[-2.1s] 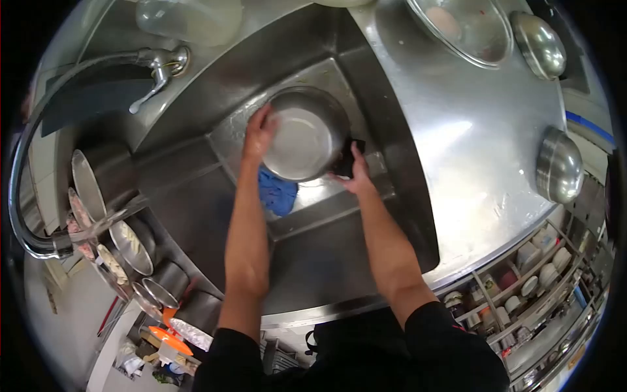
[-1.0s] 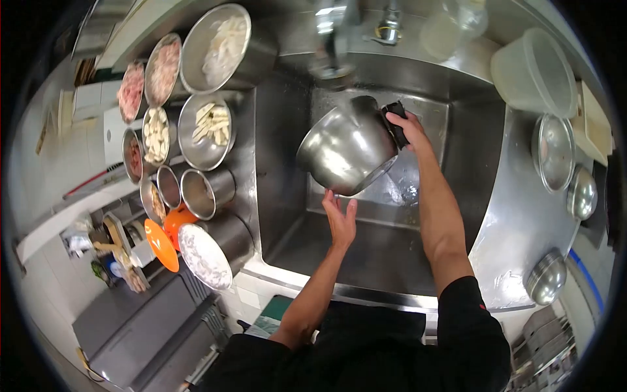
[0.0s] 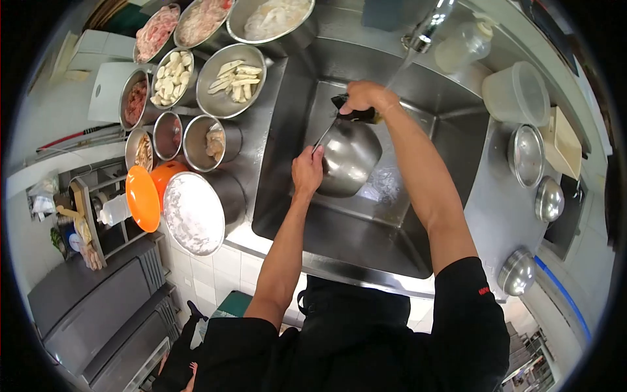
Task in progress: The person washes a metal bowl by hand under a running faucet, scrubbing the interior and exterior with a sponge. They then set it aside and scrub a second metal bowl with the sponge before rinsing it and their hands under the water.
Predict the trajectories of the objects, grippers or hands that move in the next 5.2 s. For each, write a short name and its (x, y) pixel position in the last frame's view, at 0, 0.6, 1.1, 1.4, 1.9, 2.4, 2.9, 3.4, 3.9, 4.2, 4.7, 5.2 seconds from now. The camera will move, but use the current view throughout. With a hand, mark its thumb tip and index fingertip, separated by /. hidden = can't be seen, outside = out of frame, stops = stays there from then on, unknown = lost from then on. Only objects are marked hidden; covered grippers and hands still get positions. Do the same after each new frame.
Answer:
large stainless steel bowl: (348, 157) (385, 135) (374, 142) (386, 137) (403, 133) (396, 142) (385, 155) (387, 158) (376, 160) (380, 159) (396, 166) (369, 154)
dark scouring sponge: (355, 108) (419, 118) (382, 138) (373, 146) (392, 149) (420, 129) (396, 146) (410, 135) (388, 136) (401, 126) (407, 128) (398, 134)
left hand: (322, 147)/(318, 155) (361, 115)/(358, 123) (398, 97)/(382, 106) (394, 104)/(382, 103) (386, 111)/(384, 117) (396, 116)/(384, 120) (385, 118)/(369, 120) (384, 121)/(368, 121) (378, 118)/(374, 127) (372, 119)/(368, 121) (397, 141)/(394, 138) (372, 113)/(367, 106)
right hand: (341, 111)/(350, 98) (414, 111)/(424, 114) (376, 142)/(391, 132) (365, 155)/(383, 138) (385, 159)/(406, 143) (412, 133)/(420, 129) (397, 153)/(400, 144) (405, 137)/(410, 131) (386, 144)/(392, 137) (399, 127)/(407, 124) (402, 128)/(409, 121) (393, 136)/(406, 123)

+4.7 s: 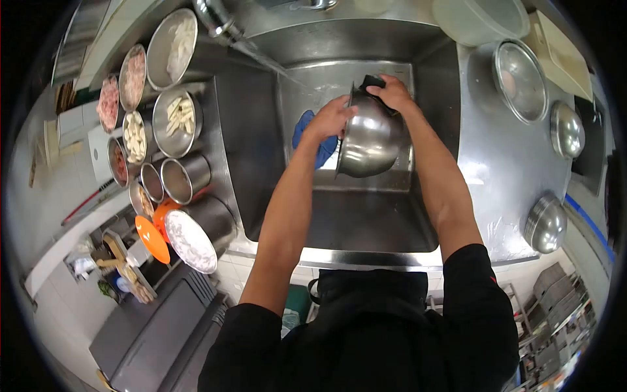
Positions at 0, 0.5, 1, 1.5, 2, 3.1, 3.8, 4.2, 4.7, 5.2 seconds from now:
large stainless steel bowl: (371, 134) (336, 131) (338, 136) (326, 142) (356, 164) (372, 186) (375, 184) stops
dark scouring sponge: (374, 87) (357, 101) (354, 108) (358, 117) (378, 136) (384, 160) (378, 161) (386, 145) (379, 157) (312, 83)
left hand: (357, 109)/(357, 106) (326, 87)/(321, 81) (316, 119)/(312, 113) (300, 118)/(296, 119) (342, 135)/(337, 138) (365, 156)/(367, 152) (364, 151)/(366, 142) (364, 154)/(363, 143) (364, 153)/(365, 154) (362, 161)/(361, 150)
right hand: (367, 90)/(376, 78) (350, 106)/(364, 85) (345, 111)/(359, 100) (349, 117)/(353, 108) (371, 144)/(373, 130) (375, 167)/(387, 152) (372, 171)/(380, 157) (377, 150)/(385, 134) (374, 170)/(381, 148) (309, 92)/(310, 71)

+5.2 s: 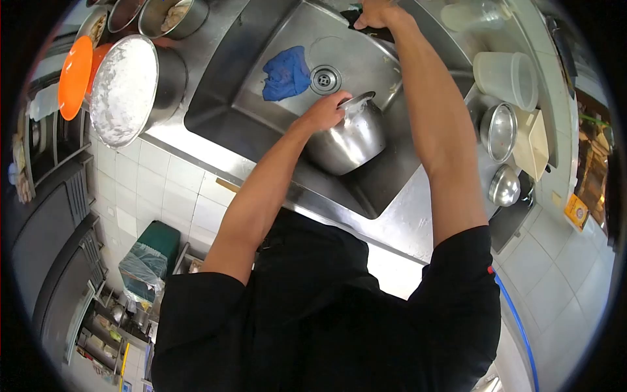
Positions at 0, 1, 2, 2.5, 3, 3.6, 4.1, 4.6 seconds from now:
dark scouring sponge: (364, 24) (373, 117) (358, 122) (377, 112) (367, 112) (359, 116) (366, 116) (371, 116)
left hand: (349, 109)/(350, 100) (346, 108)/(342, 108) (345, 105)/(342, 104) (345, 104)/(340, 104) (345, 104)/(342, 105) (349, 106)/(345, 112) (349, 103)/(343, 101) (345, 96)/(336, 88)
right hand: (359, 27)/(368, 16) (358, 125)/(368, 116) (350, 127)/(363, 116) (366, 112)/(378, 106) (357, 118)/(368, 110) (351, 120)/(362, 110) (354, 121)/(365, 113) (356, 123)/(369, 115)

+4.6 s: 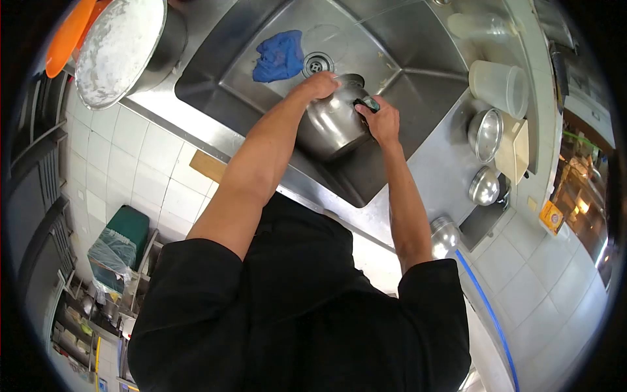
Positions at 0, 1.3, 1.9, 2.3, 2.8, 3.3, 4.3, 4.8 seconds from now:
dark scouring sponge: (367, 105) (359, 119) (379, 107) (373, 99) (361, 85) (358, 17) (371, 96) (361, 87)
left hand: (341, 83)/(332, 75) (337, 77)/(325, 69) (337, 82)/(328, 74) (338, 84)/(330, 83) (320, 95)/(327, 85) (304, 90)/(306, 82) (308, 88)/(305, 84) (314, 86)/(309, 82)
right hand: (352, 110)/(365, 104) (350, 122)/(362, 115) (370, 102)/(379, 101) (356, 97)/(367, 91) (355, 84)/(365, 76) (352, 6)/(359, 10) (362, 88)/(373, 92) (354, 85)/(361, 81)

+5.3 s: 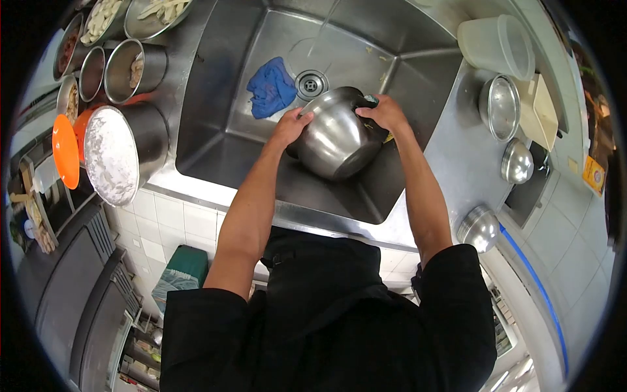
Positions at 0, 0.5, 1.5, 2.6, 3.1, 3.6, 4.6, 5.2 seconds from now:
dark scouring sponge: (368, 108) (365, 104) (354, 104) (337, 103) (369, 98) (362, 97) (362, 101) (338, 118)
left hand: (313, 114)/(304, 111) (310, 113)/(308, 113) (311, 110)/(307, 109) (311, 112)/(309, 113) (306, 122)/(313, 112) (308, 121)/(310, 117) (304, 122)/(299, 116) (322, 109)/(318, 105)
right hand: (357, 114)/(364, 104) (352, 110)/(364, 99) (349, 117)/(351, 98) (331, 114)/(338, 93) (357, 101)/(363, 89) (347, 98)/(357, 89) (347, 102)/(357, 95) (332, 124)/(343, 110)

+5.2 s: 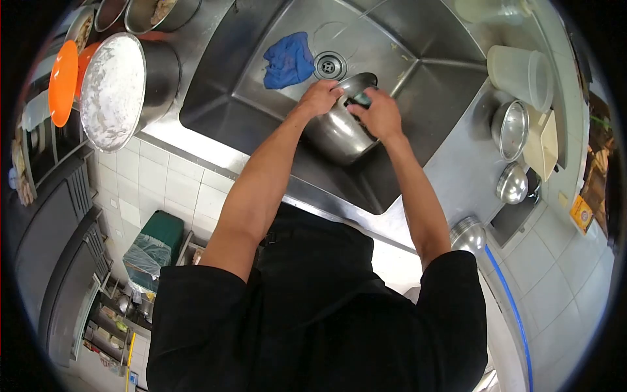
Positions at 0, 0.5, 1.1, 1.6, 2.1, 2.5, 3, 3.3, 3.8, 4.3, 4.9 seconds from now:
large stainless steel bowl: (343, 122) (348, 124) (351, 124) (352, 123) (352, 122) (353, 122) (356, 123) (355, 123) (350, 122) (349, 123) (345, 114)
dark scouring sponge: (360, 102) (366, 101) (368, 102) (373, 108) (372, 114) (377, 103) (382, 99) (381, 94) (392, 95) (371, 94) (384, 97)
left hand: (342, 91)/(338, 86) (355, 88)/(347, 80) (360, 87)/(353, 79) (361, 81)/(355, 77) (360, 82)/(353, 77) (361, 87)/(351, 77) (359, 85)/(353, 79) (361, 91)/(357, 90) (320, 112)/(319, 111) (347, 92)/(346, 85) (321, 85)/(312, 87)
right hand: (353, 107)/(366, 95) (358, 108)/(371, 97) (361, 104)/(379, 99) (361, 111)/(380, 107) (363, 116)/(379, 112) (362, 112)/(377, 102) (371, 105)/(383, 91) (368, 97)/(378, 88) (378, 92)/(386, 84) (357, 92)/(367, 81) (368, 91)/(380, 86)

